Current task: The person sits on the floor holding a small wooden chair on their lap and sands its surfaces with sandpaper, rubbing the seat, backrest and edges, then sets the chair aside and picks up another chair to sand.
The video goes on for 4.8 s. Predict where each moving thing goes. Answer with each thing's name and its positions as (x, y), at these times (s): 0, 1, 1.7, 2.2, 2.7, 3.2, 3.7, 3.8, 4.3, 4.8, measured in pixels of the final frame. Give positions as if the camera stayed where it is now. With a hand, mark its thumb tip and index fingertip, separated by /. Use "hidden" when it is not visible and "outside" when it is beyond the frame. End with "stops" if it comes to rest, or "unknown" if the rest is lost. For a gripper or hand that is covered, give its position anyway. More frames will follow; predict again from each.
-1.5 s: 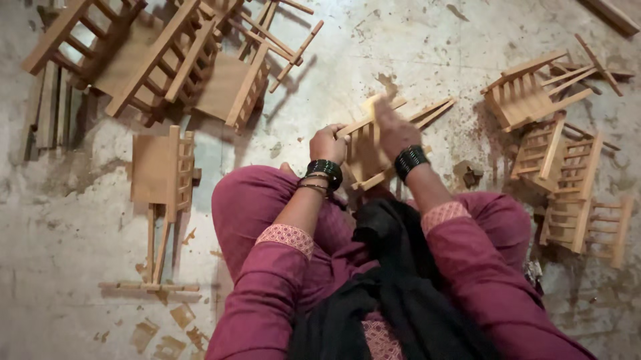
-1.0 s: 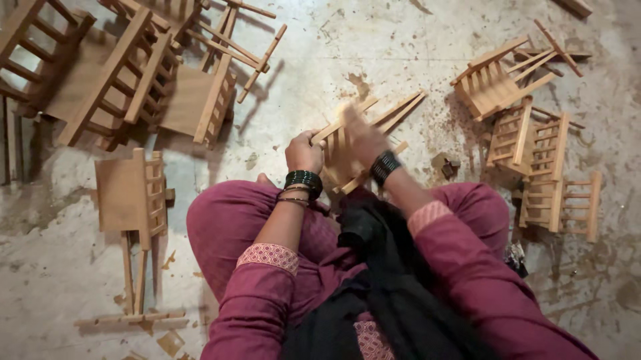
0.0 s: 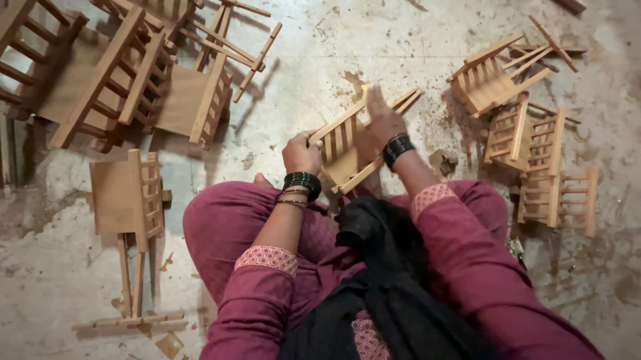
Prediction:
small wooden cart-like chair with slatted rails and long shafts: (349, 148) (348, 145) (353, 131) (356, 137) (364, 163) (365, 181) (386, 204) (383, 200) (417, 234) (362, 188)
yellow sandpaper piece: (368, 95) (359, 103) (349, 114) (353, 141) (374, 181) (386, 216) (414, 225) (396, 234) (448, 240) (398, 263)
left hand: (319, 141)/(316, 131) (320, 140)/(314, 131) (343, 130)/(335, 108) (335, 149)/(328, 118) (352, 183)/(343, 140) (347, 200)/(338, 152) (359, 217)/(359, 174) (361, 216)/(359, 176) (388, 244)/(389, 211) (333, 215)/(326, 194)
right hand: (358, 132)/(363, 98) (342, 143)/(338, 112) (356, 137)/(353, 103) (359, 158)/(360, 128) (375, 189)/(381, 160) (391, 234)/(396, 207) (422, 241)/(421, 224) (409, 245)/(405, 234) (452, 255)/(449, 235) (430, 271)/(408, 263)

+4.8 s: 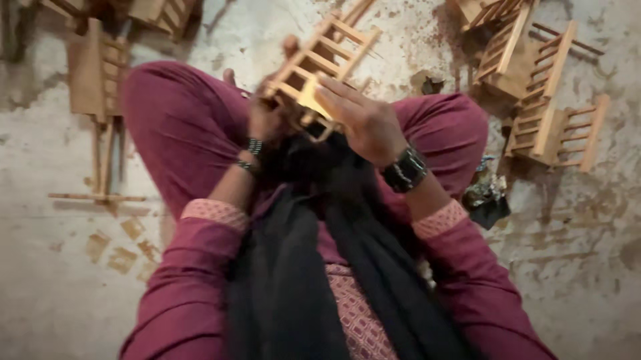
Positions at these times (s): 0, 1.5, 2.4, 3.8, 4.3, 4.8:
small wooden cart-like chair with slatted rails and long shafts: (320, 72) (341, 128) (326, 152) (322, 130) (314, 132) (308, 129)
yellow sandpaper piece: (314, 96) (379, 140) (328, 158) (343, 144) (322, 148) (297, 133)
left hand: (290, 97)/(285, 74) (296, 147)/(292, 113) (289, 158)/(285, 128) (295, 123)/(293, 83) (281, 130)/(276, 96) (277, 141)/(272, 98)
right hand: (349, 114)/(320, 93) (378, 162)/(387, 129) (340, 180)/(335, 148) (351, 152)/(352, 135) (332, 162)/(332, 133) (316, 164)/(296, 138)

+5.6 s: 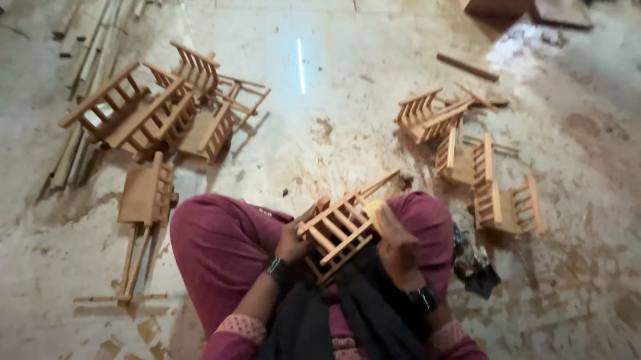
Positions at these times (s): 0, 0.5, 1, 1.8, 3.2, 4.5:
small wooden cart-like chair with slatted rails and long shafts: (338, 231) (337, 228) (336, 229) (332, 244) (334, 240) (330, 246)
yellow sandpaper piece: (375, 213) (327, 247) (349, 227) (361, 223) (284, 277) (329, 233)
left hand: (319, 235)/(316, 204) (316, 238)/(311, 207) (315, 236)/(312, 210) (310, 250)/(307, 219) stops
right hand: (376, 243)/(368, 222) (358, 258)/(341, 242) (360, 255)/(343, 235) (379, 238)/(366, 215) (291, 285)/(276, 272) (343, 253)/(326, 235)

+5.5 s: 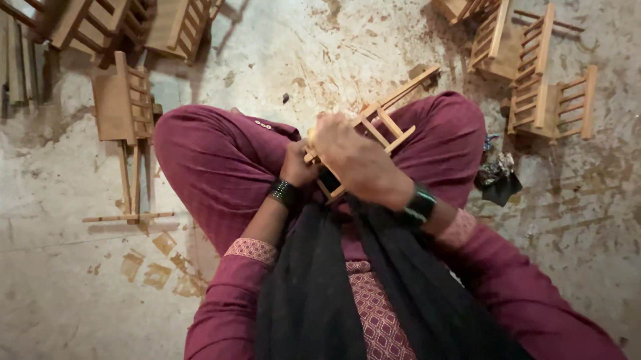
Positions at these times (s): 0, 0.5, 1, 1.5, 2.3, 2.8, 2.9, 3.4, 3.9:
small wooden cart-like chair with slatted rails and long shafts: (359, 145) (357, 140) (354, 144) (352, 143) (352, 142) (362, 143) (354, 137) (337, 143) (341, 151)
yellow sandpaper piece: (316, 137) (321, 172) (301, 202) (304, 203) (316, 185) (323, 174) (331, 144) (366, 128) (394, 116)
left hand: (328, 155)/(324, 130) (331, 152)/(323, 120) (330, 151)/(323, 121) (330, 153)/(321, 120) (331, 148)/(323, 115) (329, 148)/(325, 124) (329, 145)/(324, 119) (310, 143)/(313, 131) (314, 142)/(318, 132)
right hand: (329, 160)/(316, 147) (334, 196)/(327, 180) (320, 218)/(314, 207) (335, 202)/(318, 186) (326, 156)/(328, 149) (332, 187)/(317, 176) (347, 161)/(334, 148) (422, 93)/(414, 76) (409, 120)/(399, 101)

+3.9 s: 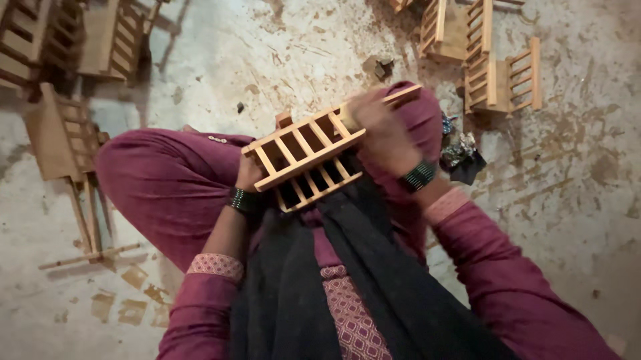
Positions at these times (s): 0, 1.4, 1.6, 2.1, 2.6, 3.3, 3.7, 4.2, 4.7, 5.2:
small wooden cart-like chair with slatted rails and long shafts: (306, 155) (323, 154) (326, 153) (316, 153) (327, 152) (336, 138) (315, 139) (293, 148) stops
yellow sandpaper piece: (350, 116) (403, 136) (381, 140) (428, 118) (409, 134) hidden hidden (315, 89) (269, 143) (253, 156)
left hand: (277, 150)/(280, 138) (300, 158)/(308, 157) (303, 156)/(308, 150) (298, 160)/(318, 164) (309, 154)/(314, 140) (333, 194)/(331, 153) (295, 177)/(291, 146) (287, 184)/(277, 152) (290, 188)/(286, 166) (290, 191)/(288, 176)
right hand: (365, 118)/(353, 100) (406, 153)/(395, 129) (392, 160)/(377, 140) (427, 141)/(420, 117) (419, 136)/(406, 121) (391, 109)/(379, 101) (377, 94)/(366, 84) (330, 117)/(318, 95) (296, 163)/(273, 143) (283, 162)/(258, 140)

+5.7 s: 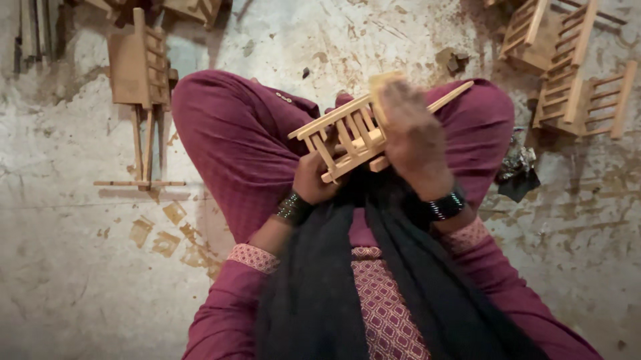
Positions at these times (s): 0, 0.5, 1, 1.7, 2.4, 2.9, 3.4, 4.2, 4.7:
yellow sandpaper piece: (384, 90) (321, 127) (351, 128) (340, 140) (443, 78) (403, 78) (407, 61) (310, 155) (308, 161)
left hand: (343, 174)/(345, 146) (346, 170)/(348, 146) (342, 175)/(353, 146) (350, 173)/(354, 145) (349, 170)/(352, 141) (354, 168)/(356, 139) (350, 168)/(356, 145) (343, 165)/(354, 141) (339, 164)/(351, 141)
right hand: (373, 126)/(372, 94) (333, 164)/(312, 138) (354, 155)/(341, 129) (364, 175)/(348, 158) (437, 98)/(426, 85) (397, 110)/(395, 81) (409, 92)/(410, 67) (327, 187)/(308, 166) (328, 189)/(309, 180)

